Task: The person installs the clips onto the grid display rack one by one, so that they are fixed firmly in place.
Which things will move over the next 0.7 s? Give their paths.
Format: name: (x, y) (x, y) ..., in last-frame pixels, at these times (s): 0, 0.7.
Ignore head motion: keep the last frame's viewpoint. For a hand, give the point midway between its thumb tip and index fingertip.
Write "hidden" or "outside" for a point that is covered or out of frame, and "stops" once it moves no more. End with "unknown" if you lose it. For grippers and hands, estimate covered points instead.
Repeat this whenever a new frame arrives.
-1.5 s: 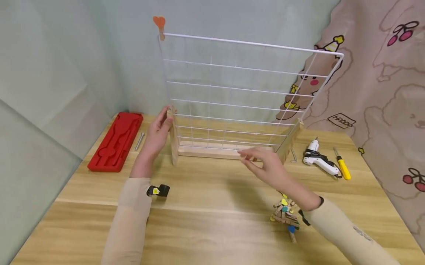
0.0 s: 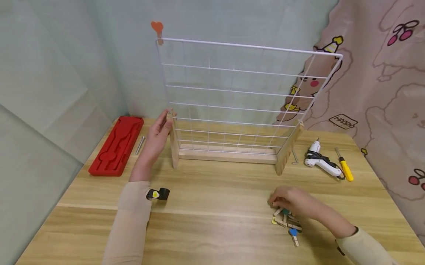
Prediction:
right hand: (266, 205) (256, 175)

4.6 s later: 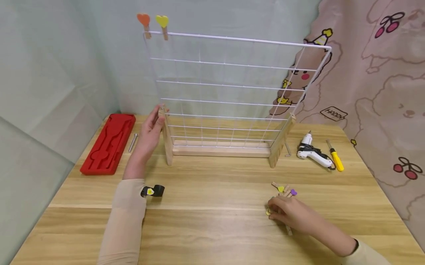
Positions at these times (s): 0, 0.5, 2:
pale yellow heart clip: (268, 213) (269, 214) (184, 27)
right hand: (262, 214) (262, 216) (174, 20)

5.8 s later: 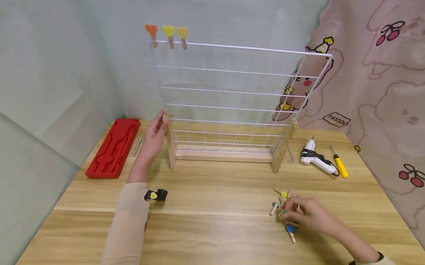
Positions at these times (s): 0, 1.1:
teal heart clip: (282, 211) (213, 57)
right hand: (279, 215) (207, 52)

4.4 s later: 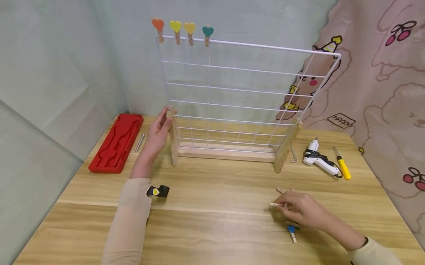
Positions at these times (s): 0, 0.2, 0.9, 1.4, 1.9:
dark green heart clip: (275, 205) (278, 195) (241, 135) (234, 42) (224, 33)
right hand: (271, 207) (269, 198) (239, 134) (228, 38) (217, 25)

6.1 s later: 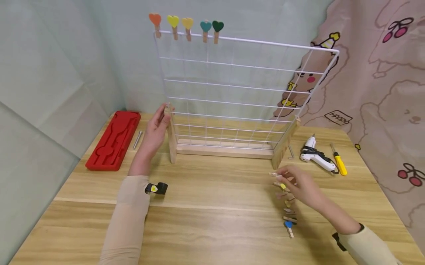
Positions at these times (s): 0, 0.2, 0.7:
white heart clip: (276, 176) (271, 148) (271, 64)
right hand: (271, 177) (267, 149) (268, 61)

